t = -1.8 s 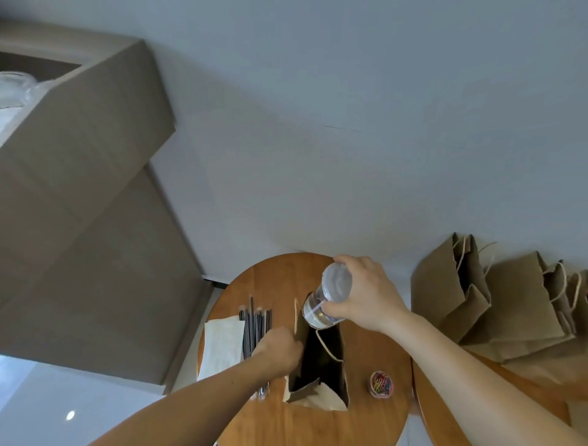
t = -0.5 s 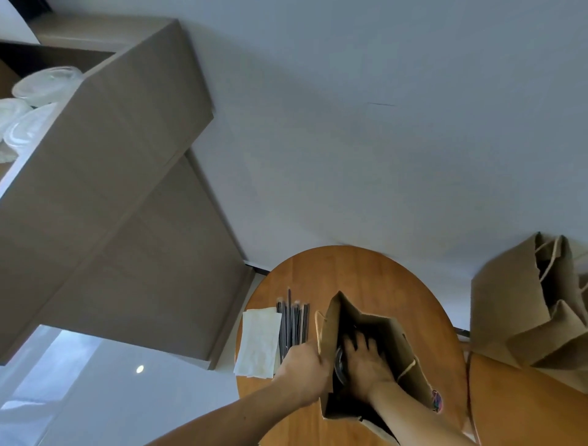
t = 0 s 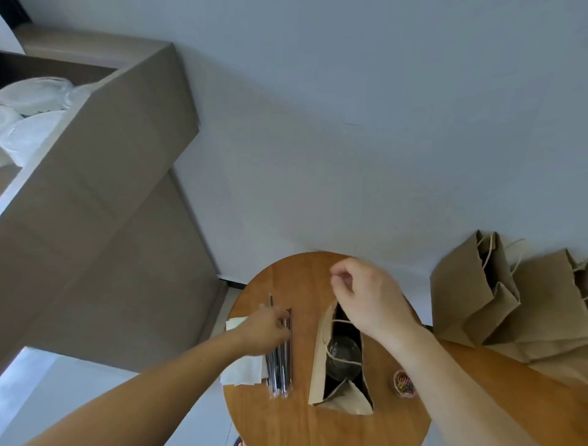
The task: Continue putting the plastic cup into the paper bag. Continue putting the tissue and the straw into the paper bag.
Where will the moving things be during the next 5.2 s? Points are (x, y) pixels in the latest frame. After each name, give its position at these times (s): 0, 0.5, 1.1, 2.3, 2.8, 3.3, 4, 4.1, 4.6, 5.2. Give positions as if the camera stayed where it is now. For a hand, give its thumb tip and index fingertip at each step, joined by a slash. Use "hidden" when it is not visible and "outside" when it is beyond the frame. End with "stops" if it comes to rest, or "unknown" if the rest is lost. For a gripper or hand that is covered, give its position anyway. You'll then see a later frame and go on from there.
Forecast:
brown paper bag: (339, 363) (339, 363) (339, 363) (339, 363) (339, 363) (339, 363) (339, 363) (339, 363) (339, 363) (348, 373)
white tissue: (241, 360) (239, 347) (241, 344) (239, 338) (246, 296) (281, 294) (358, 301) (361, 298) (407, 257) (342, 302)
wrapped black straw: hidden hidden hidden (275, 317) (246, 296) (277, 307) (355, 304) (360, 300) (406, 254) (340, 298)
left hand: (287, 330)/(290, 321) (223, 342)/(223, 344) (222, 340)/(223, 337) (235, 326)/(234, 319) (252, 295)/(255, 291) (286, 285)/(294, 286) (360, 283)/(364, 286) (364, 278)/(368, 282) (321, 327)/(320, 304) (324, 338)/(325, 355)
right hand: (334, 275)/(330, 270) (256, 347)/(264, 350) (256, 338)/(255, 342) (273, 342)/(274, 331) (251, 331)/(253, 322) (284, 310)/(291, 301) (350, 306)/(351, 290) (352, 299)/(353, 286) (395, 256)/(403, 249) (338, 311)/(340, 298)

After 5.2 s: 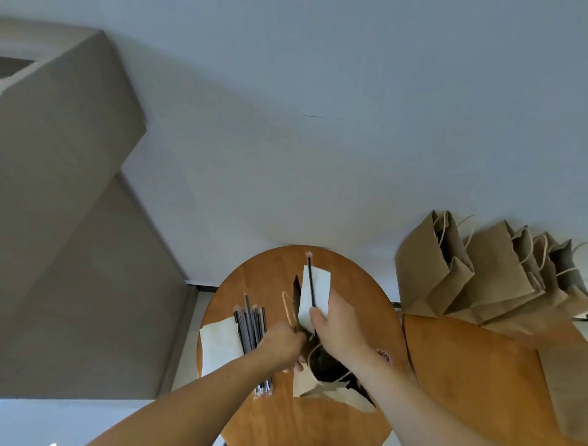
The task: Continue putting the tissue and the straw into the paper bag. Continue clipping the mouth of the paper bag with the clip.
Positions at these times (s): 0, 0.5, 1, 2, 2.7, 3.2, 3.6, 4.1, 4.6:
brown paper bag: (326, 363) (334, 344) (332, 336) (331, 351) (339, 353) (346, 363) (344, 351) (345, 344) (345, 344)
white tissue: (314, 296) (319, 330) (317, 341) (335, 346) hidden hidden hidden hidden hidden
wrapped black straw: (312, 292) (318, 339) (317, 344) (330, 352) hidden hidden hidden hidden hidden
left hand: (300, 333)/(303, 350) (300, 343)/(303, 351) (294, 336)/(295, 348) (334, 367)/(326, 334) (318, 352)/(318, 355) (324, 344)/(319, 364) (322, 337)/(316, 358) (322, 337)/(321, 348) (324, 337)/(322, 342)
right hand: (311, 305)/(312, 292) (318, 336)/(312, 332) (316, 341)/(318, 335) (355, 313)/(353, 313) (355, 329)/(350, 291) (359, 323)/(354, 318) (388, 346)/(383, 350) (378, 361)/(375, 364) (377, 358)/(375, 360)

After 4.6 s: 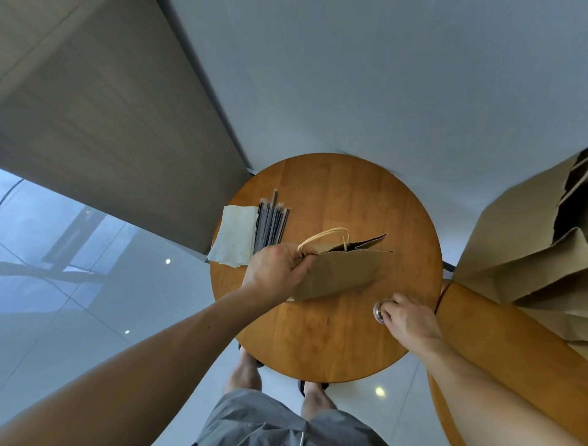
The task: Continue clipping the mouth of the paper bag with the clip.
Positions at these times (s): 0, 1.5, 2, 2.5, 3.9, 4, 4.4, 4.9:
brown paper bag: (336, 271) (311, 279) (332, 275) (331, 275) (337, 273) (333, 273) (328, 274) (311, 281)
paper clip: hidden hidden hidden hidden hidden (391, 308) (363, 285) (333, 265)
left hand: (310, 252)/(310, 258) (302, 250)/(295, 261) (308, 253)/(294, 268) (309, 251)/(304, 258) (311, 251)/(308, 258) (309, 250)/(307, 256) (311, 250)/(304, 264) (303, 252)/(296, 262)
right hand: (384, 307)/(383, 308) (333, 276)/(331, 268) (394, 304)/(395, 301) (394, 305)/(398, 306) (392, 313)/(392, 313) (393, 311)/(391, 308) (365, 287)/(361, 283) (334, 274)/(329, 260)

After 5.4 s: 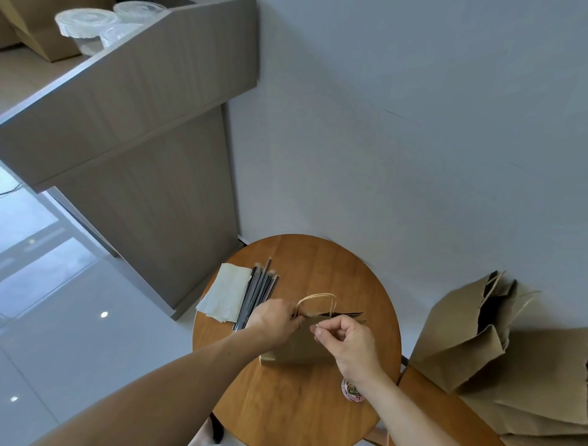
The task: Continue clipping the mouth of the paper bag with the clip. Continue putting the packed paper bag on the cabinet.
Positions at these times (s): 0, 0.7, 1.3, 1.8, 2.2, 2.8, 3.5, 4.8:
brown paper bag: (300, 341) (304, 340) (305, 338) (308, 336) (306, 336) (308, 338) (227, 281) outside
paper clip: (314, 328) (316, 311) (316, 306) (314, 310) (312, 310) (311, 317) (229, 227) outside
left hand: (301, 313)/(299, 319) (306, 312)/(304, 313) (307, 304)/(307, 308) (306, 307)/(305, 311) (307, 306)/(304, 311) (267, 329)/(277, 320) (170, 241)/(177, 247) outside
right hand: (315, 331)/(316, 331) (318, 310)/(312, 306) (318, 305)/(312, 303) (314, 308)/(312, 305) (313, 307)/(311, 301) (346, 323)/(344, 317) (296, 230)/(295, 231) outside

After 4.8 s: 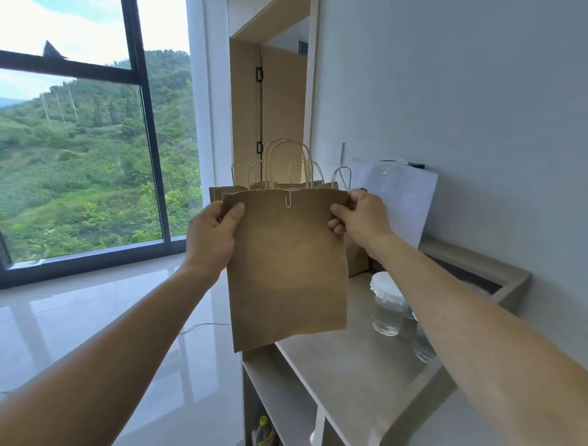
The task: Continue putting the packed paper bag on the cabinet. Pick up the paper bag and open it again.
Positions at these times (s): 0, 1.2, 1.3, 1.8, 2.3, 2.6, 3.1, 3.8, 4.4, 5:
brown paper bag: (288, 265) (282, 251) stops
left hand: (242, 203)/(249, 208) (255, 218)/(254, 227) (256, 218)/(256, 225) (327, 252)/(327, 228) outside outside unknown
right hand: (335, 207)/(334, 206) (318, 210)/(311, 204) (315, 209)/(312, 198) (352, 259)/(366, 235) outside unknown

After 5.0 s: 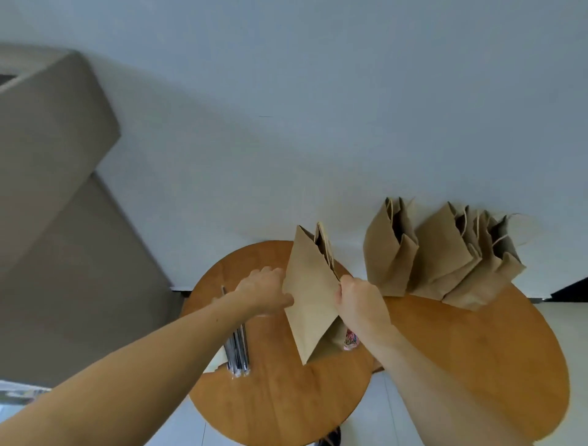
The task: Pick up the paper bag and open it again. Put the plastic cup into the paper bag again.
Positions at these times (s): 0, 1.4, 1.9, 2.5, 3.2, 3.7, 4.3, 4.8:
brown paper bag: (314, 294) (300, 304) (279, 266) stops
clear plastic cup with white-lined lid: outside outside outside outside outside outside (72, 47) (299, 213)
left hand: (297, 294)/(282, 283) (286, 308)/(274, 301) (271, 275)/(262, 248) (76, 166)/(42, 119) outside outside outside (255, 220)/(249, 188)
right hand: (342, 287)/(346, 296) (316, 302)/(323, 293) (311, 263)/(305, 234) (154, 189)/(148, 159) outside outside (44, 53)/outside (293, 218)/(292, 169)

